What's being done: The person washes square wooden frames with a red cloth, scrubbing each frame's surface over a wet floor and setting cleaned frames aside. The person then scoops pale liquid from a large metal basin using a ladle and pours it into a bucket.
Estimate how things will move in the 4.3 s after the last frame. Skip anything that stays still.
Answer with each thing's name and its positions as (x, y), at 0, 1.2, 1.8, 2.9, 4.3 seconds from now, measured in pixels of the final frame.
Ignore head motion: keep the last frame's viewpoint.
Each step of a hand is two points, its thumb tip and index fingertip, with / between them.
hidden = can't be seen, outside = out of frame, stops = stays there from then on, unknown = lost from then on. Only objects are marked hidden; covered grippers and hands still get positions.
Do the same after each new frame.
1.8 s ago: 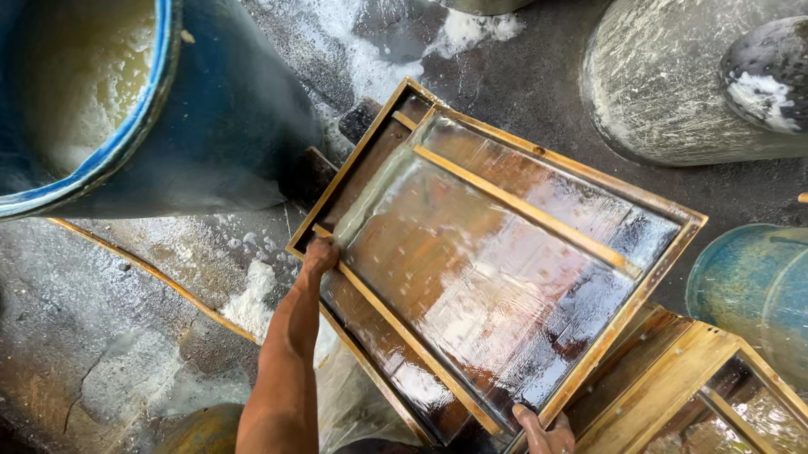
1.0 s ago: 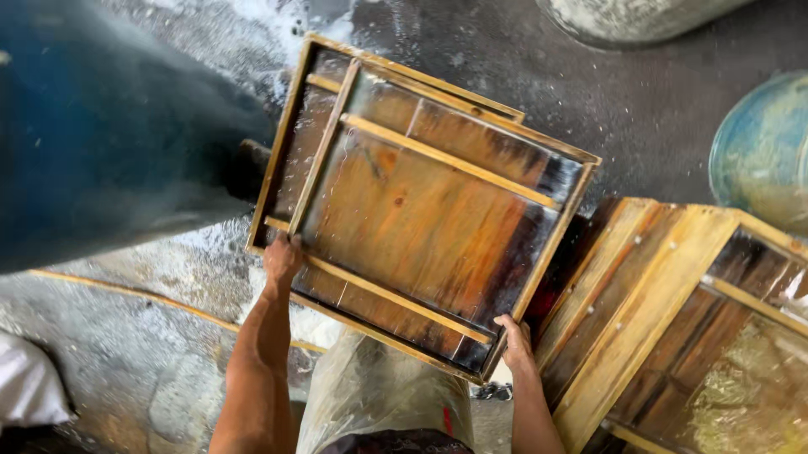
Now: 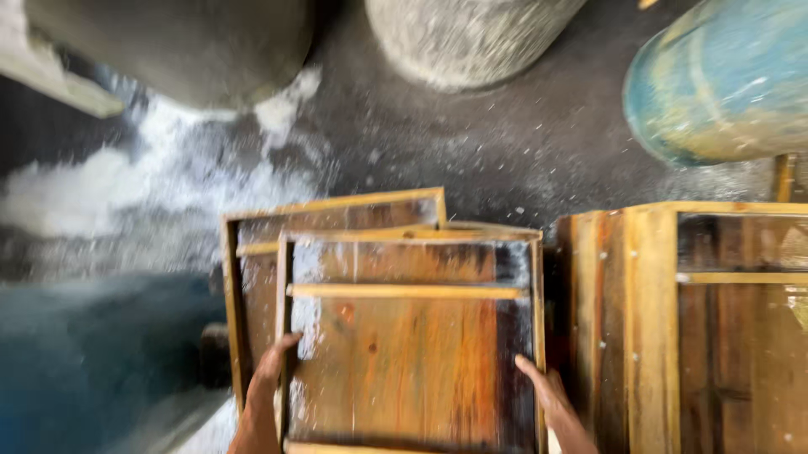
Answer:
square wooden frame with dark stained edge: (410, 353) (720, 356) outside outside outside
square wooden frame with knotted boards: (265, 284) (265, 284) (265, 284) (265, 284) (361, 288)
left hand: (293, 326)/(312, 317) (561, 332)/(543, 326) (667, 402)/(614, 360) outside (323, 405)/(290, 405)
right hand: (515, 353)/(533, 363) outside outside outside (511, 357)/(519, 331)

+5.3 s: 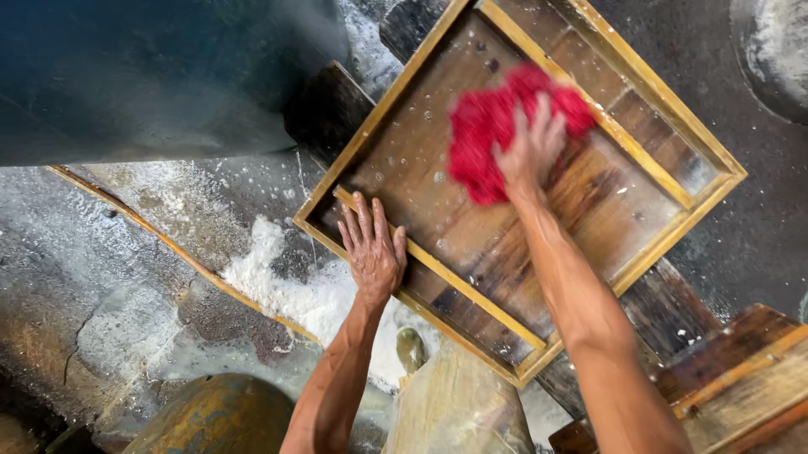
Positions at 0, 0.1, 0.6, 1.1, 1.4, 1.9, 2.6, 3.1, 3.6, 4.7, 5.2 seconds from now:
square wooden frame with knotted boards: (518, 179) (520, 181) (511, 182) (504, 183) (506, 183) (512, 185) (502, 177) (500, 182) (506, 182) (512, 172) (517, 170)
red mesh cloth: (508, 131) (459, 99) (576, 237) (567, 262) (615, 208) (478, 251) (610, 225) (650, 117) (536, 8) (512, 120) (392, 150)
left hand: (401, 228)/(374, 200) (397, 227)/(369, 199) (392, 228)/(360, 201) (393, 226)/(357, 197) (391, 224)/(357, 196) (391, 225)/(358, 199) (382, 222)/(345, 198) (393, 231)/(356, 205) (390, 224)/(353, 197) (401, 217)/(357, 196) (403, 216)/(352, 192)
right hand: (489, 140)/(516, 90) (435, 112)/(457, 58) (588, 238)/(593, 216) (546, 261)/(597, 251) (604, 195)/(656, 193) (454, 289)/(471, 259) (626, 244)/(660, 213) (583, 147)/(610, 106) (495, 69)/(510, 19) (494, 189)/(494, 153) (380, 168)/(376, 131)

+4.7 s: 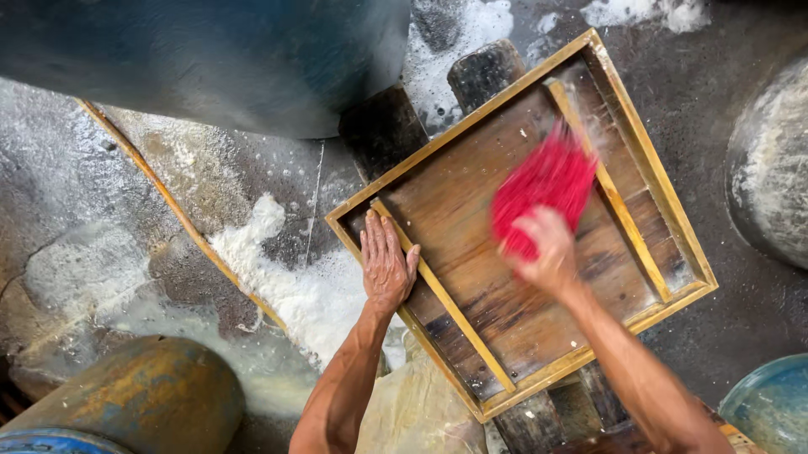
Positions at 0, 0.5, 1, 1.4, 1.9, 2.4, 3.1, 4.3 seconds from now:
red mesh cloth: (545, 192) (432, 185) (493, 286) (502, 361) (419, 241) (452, 298) (406, 251) outside
left hand: (418, 243)/(384, 212) (422, 244)/(383, 209) (428, 240)/(389, 205) (346, 367)/(316, 349) (302, 429)/(274, 427) (291, 415)/(261, 414) (323, 425)/(293, 419) (338, 413)/(297, 389)
right hand: (510, 243)/(521, 213) (413, 194)/(422, 162) (485, 311)/(490, 288) (485, 394)/(492, 367) (432, 257)/(402, 234) (452, 322)/(438, 288) (403, 255)/(381, 229) (560, 377)/(564, 367)

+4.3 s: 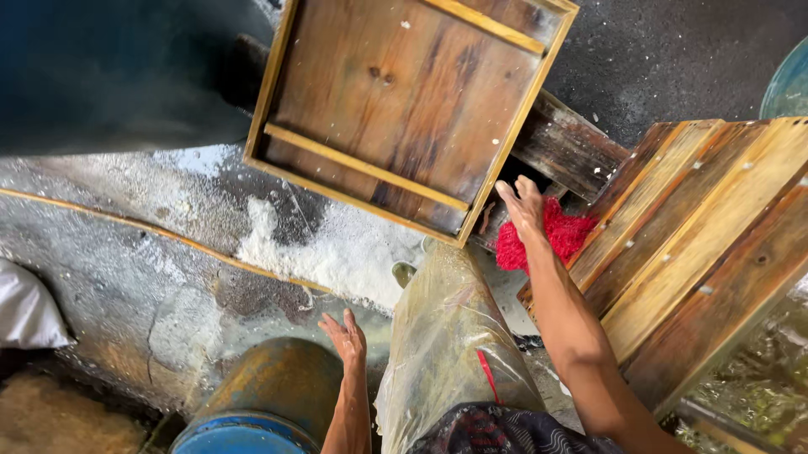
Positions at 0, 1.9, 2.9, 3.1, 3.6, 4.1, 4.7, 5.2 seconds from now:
square wooden frame with knotted boards: (404, 86) (483, 192) (764, 330) outside outside outside outside outside
left hand: (346, 298)/(315, 302) (394, 90)/(395, 106) (643, 155)/(619, 158) (739, 192)/(713, 192) (716, 352)/(680, 336) (610, 366)/(594, 347) (635, 391)/(617, 368) outside
right hand: (497, 174)/(511, 169) (545, 281)/(554, 275) outside outside outside outside outside outside

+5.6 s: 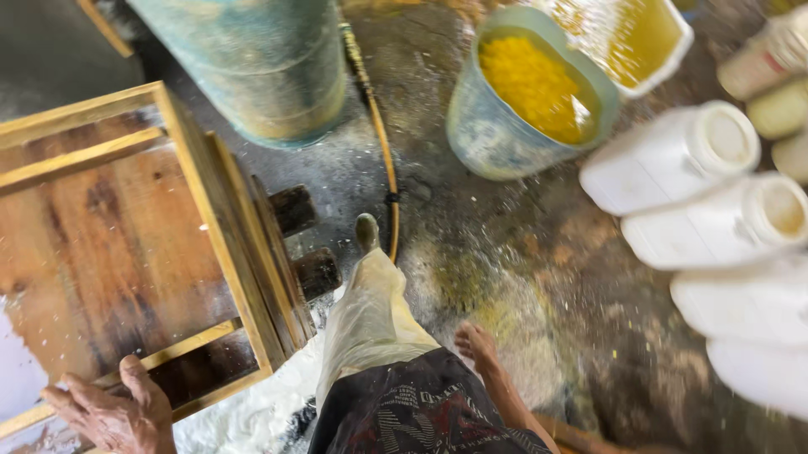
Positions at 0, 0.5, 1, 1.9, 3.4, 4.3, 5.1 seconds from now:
left hand: (138, 362)/(77, 379) (144, 385)/(82, 413) (67, 252)/(16, 274) outside outside outside outside
right hand: (462, 314)/(455, 319) (341, 83)/(340, 96) outside outside outside outside outside

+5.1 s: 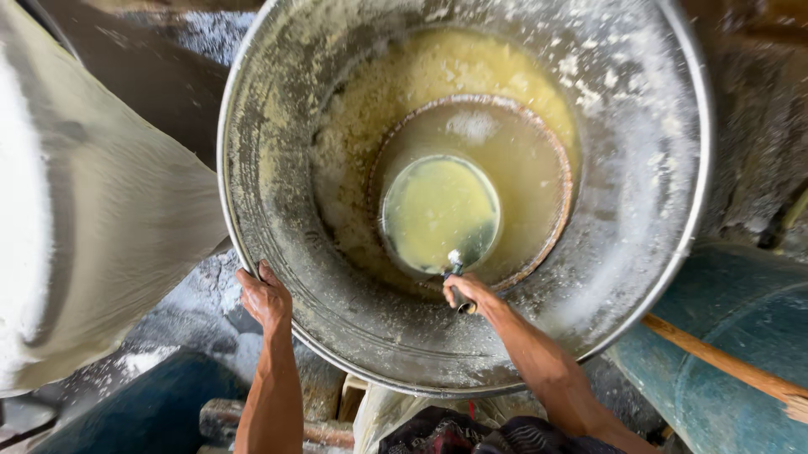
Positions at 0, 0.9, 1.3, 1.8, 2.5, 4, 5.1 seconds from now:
wide metal ladle: (441, 218) outside (572, 114) (464, 200) (704, 278) (449, 218) (683, 151)
left hand: (264, 263)/(253, 275) (267, 253)/(258, 262) (265, 265)/(256, 273) (264, 272)/(257, 283) (271, 243)/(260, 260) (270, 268)/(260, 279) (268, 260)/(259, 270)
right hand: (437, 278)/(441, 288) (785, 382)/(753, 372) (577, 196)/(596, 191) (461, 252)/(463, 258) (667, 382)/(657, 397) (442, 274)/(444, 286) (609, 256)/(610, 264)

